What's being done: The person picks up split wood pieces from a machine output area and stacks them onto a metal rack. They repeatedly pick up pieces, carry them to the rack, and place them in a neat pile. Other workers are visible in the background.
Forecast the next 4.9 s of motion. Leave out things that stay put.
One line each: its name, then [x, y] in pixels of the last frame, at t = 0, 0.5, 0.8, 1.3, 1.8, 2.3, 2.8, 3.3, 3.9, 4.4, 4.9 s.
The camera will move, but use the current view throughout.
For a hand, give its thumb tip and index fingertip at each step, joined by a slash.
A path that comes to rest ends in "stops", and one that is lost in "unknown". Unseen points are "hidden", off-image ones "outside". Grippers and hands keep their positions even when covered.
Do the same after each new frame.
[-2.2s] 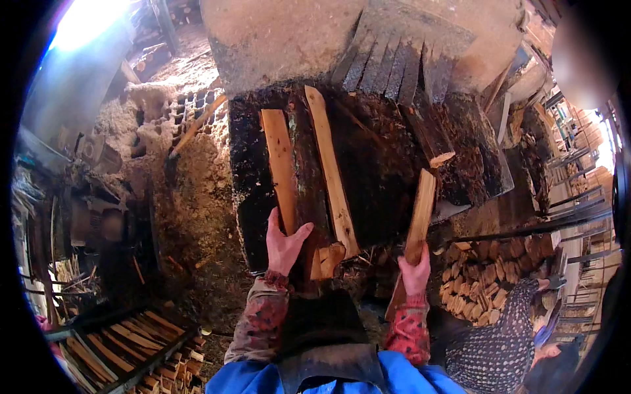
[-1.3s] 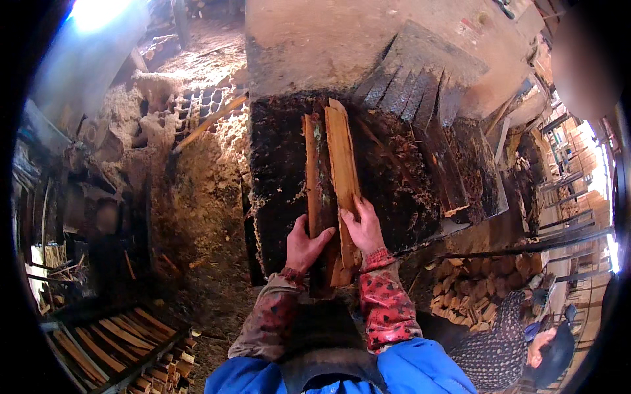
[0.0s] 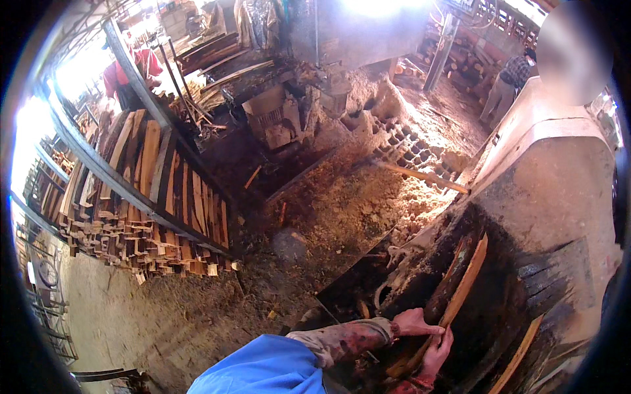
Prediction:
pale split wood plank: [457, 298] [453, 298] [447, 305] [448, 302] [444, 297] stops
dark bark slab: [498, 345] [498, 345] [498, 345] [485, 330] [468, 318] [463, 316] [457, 317] [453, 318] hidden hidden hidden
narrow rounded bark slab: hidden hidden hidden hidden hidden hidden [515, 311] [493, 310] [491, 311] [496, 321] [496, 321]
left hand: [441, 330]/[424, 322] [432, 323]/[426, 317] [428, 323]/[423, 316] [428, 321]/[423, 314] [427, 320]/[423, 313] [428, 323]/[420, 314] [427, 321]/[421, 314] [429, 321]/[420, 312] [425, 320]/[416, 311] stops
right hand: [438, 333]/[448, 326] [423, 348]/[439, 341] [429, 363]/[444, 359] [425, 371]/[444, 366] [424, 350]/[436, 342] [413, 350]/[429, 343] [413, 347]/[428, 343] [451, 342]/[472, 338] [441, 347]/[462, 339] [449, 358]/[458, 354] [465, 362]/[468, 362]

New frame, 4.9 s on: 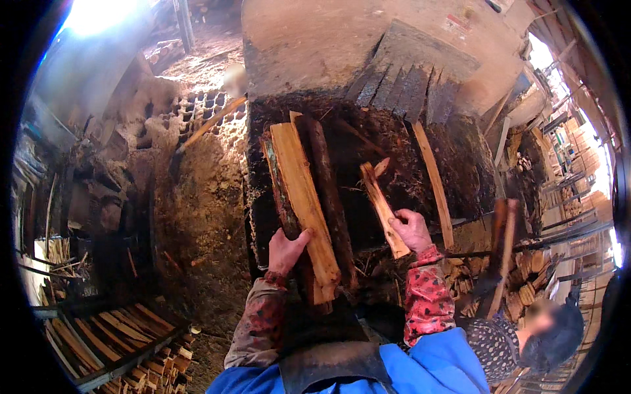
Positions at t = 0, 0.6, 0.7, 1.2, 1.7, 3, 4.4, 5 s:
bundle of split wood slabs: [298, 202] [300, 201] [300, 202] [296, 204] [299, 204] [308, 198] [283, 194] [271, 219]
short splintered wood piece: [384, 210] [353, 136] [342, 173] [332, 226] [332, 226] hidden hidden hidden
long thin wood slab: [435, 182] [435, 182] [435, 182] [435, 182] [427, 181] [310, 174] [308, 191] [314, 226]
left hand: [306, 233]/[297, 231] [308, 232]/[297, 230] [309, 232]/[297, 230] [306, 233]/[300, 229] [301, 235]/[293, 233] [312, 233]/[303, 229] [295, 221]/[285, 219] [293, 259]/[290, 257]
right hand: [392, 220]/[397, 216] [368, 148]/[364, 149] [356, 183]/[353, 181] [415, 217]/[425, 210] [432, 219]/[439, 215] [325, 251]/[342, 230] [315, 229]/[330, 218] [312, 266]/[327, 248]

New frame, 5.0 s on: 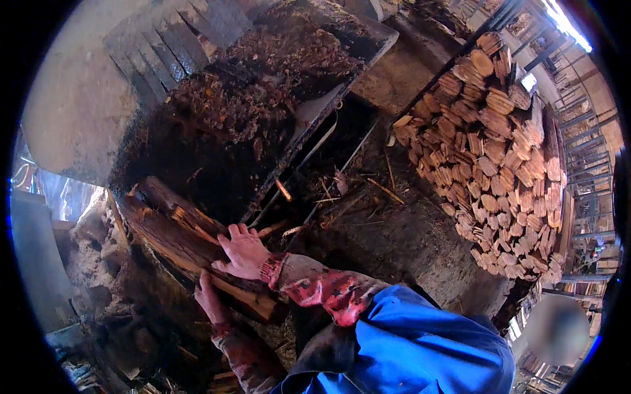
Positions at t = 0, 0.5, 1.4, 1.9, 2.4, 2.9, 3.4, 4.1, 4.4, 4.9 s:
bundle of split wood slabs: [189, 246] [178, 234] [187, 243] stops
long thin wood slab: [182, 239] [174, 225] hidden hidden hidden hidden hidden hidden [175, 235] [175, 235]
bunch of bark slabs and sticks: [340, 212] [340, 212] [340, 212] [340, 212] [339, 202] [345, 201] [354, 215] [368, 207] [369, 211] [287, 208]
left hand: [203, 272]/[210, 268] [181, 254]/[188, 256] [287, 327]/[286, 327] [316, 299]/[307, 297] [311, 279]/[301, 277] [309, 274]/[300, 272] [307, 280]/[299, 278] [330, 293]/[322, 292] [345, 296]/[339, 297] [329, 299]/[325, 303]
right hand: [219, 265]/[223, 238] [202, 248]/[210, 223] [343, 266]/[347, 260] [354, 253]/[358, 250] [331, 216]/[330, 208] [333, 211]/[332, 205] [345, 230]/[343, 228] [365, 231]/[357, 221] [381, 223]/[375, 212] [328, 205]/[319, 196]

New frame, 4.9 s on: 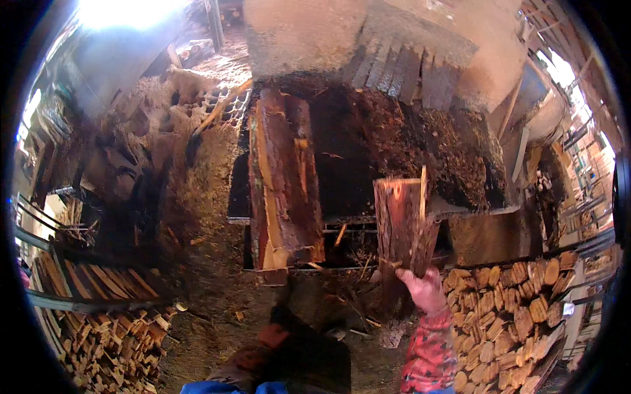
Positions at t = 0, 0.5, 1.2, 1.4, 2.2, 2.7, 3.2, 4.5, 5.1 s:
bundle of split wood slabs: [284, 182] [284, 182] [279, 178] [274, 173] [262, 220] [265, 219] [272, 233] [224, 326] [231, 365]
bunch of bark slabs and sticks: [404, 246] [317, 166] [308, 174] [300, 172] [271, 221] [278, 223] [286, 234] [231, 315] [221, 365]
left hand: [289, 334]/[282, 333] [262, 328]/[256, 326] [256, 236]/[270, 244] [262, 222]/[277, 228] [252, 273]/[269, 276] [240, 242]/[254, 243] [265, 261]/[264, 258] [255, 332]/[256, 323] [245, 364]/[249, 359]
right hand: [401, 272]/[402, 262] [314, 118]/[329, 125] [303, 159]/[330, 161] [295, 159]/[322, 161] [272, 229]/[307, 213] [265, 236]/[304, 217] [274, 241]/[303, 219] [240, 309]/[242, 284] [223, 357]/[222, 337]

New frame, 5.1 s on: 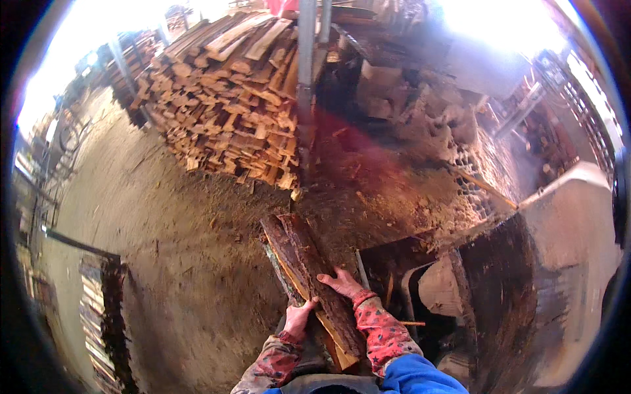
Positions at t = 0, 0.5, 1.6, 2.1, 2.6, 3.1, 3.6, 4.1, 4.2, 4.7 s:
bundle of split wood slabs: [312, 286] [294, 302] [138, 299] [108, 302] [93, 294] [83, 288] [83, 295] [78, 298] [82, 297] [87, 297]
bunch of bark slabs and sticks: [321, 281] [296, 298] [127, 292] [96, 294] [83, 287] [75, 280] [75, 289] [72, 293] [75, 292] [81, 293]
left hand: [316, 298]/[315, 297] [296, 315]/[297, 313] [137, 302]/[148, 306] [105, 302]/[115, 305] [89, 295]/[98, 298] [80, 288]/[87, 291] [85, 297]/[91, 299] [81, 301]/[85, 303] [84, 302]/[90, 308] [96, 311]/[98, 317]
right hand: [320, 277]/[326, 267] [297, 290]/[311, 274] [133, 288]/[145, 274] [100, 293]/[111, 283] [88, 285]/[98, 275] [81, 281]/[91, 273] [85, 290]/[93, 284] [79, 294]/[84, 284] [83, 294]/[86, 282] [100, 302]/[99, 293]

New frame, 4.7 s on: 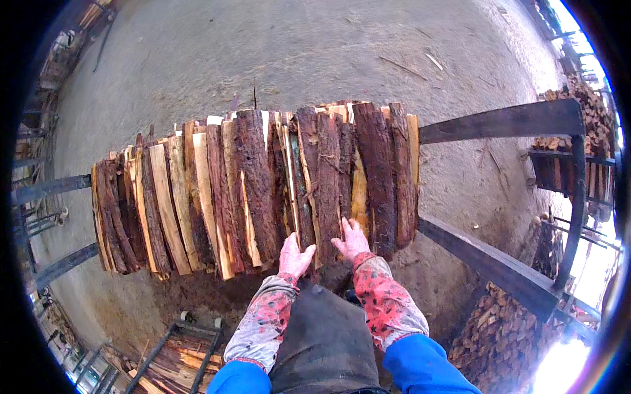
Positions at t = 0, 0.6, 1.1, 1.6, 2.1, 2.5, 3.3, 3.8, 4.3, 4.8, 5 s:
left hand: [313, 247]/[294, 234] [314, 284]/[302, 273] [551, 304]/[567, 284] [540, 269]/[541, 268] [536, 268]/[534, 264] [535, 272]/[532, 264] [536, 272]/[535, 257] [531, 275]/[530, 265] [499, 278]/[500, 280] [468, 296]/[470, 300] [460, 302]/[462, 306]
right hand: [334, 243]/[346, 220] [348, 301]/[356, 292] [380, 325]/[382, 320] [361, 345]/[356, 346] [375, 342]/[371, 342] [351, 348]/[344, 347] [313, 366]/[307, 362] [299, 367]/[295, 365] [329, 359]/[325, 360] [356, 355]/[351, 353] [342, 357]/[338, 356]

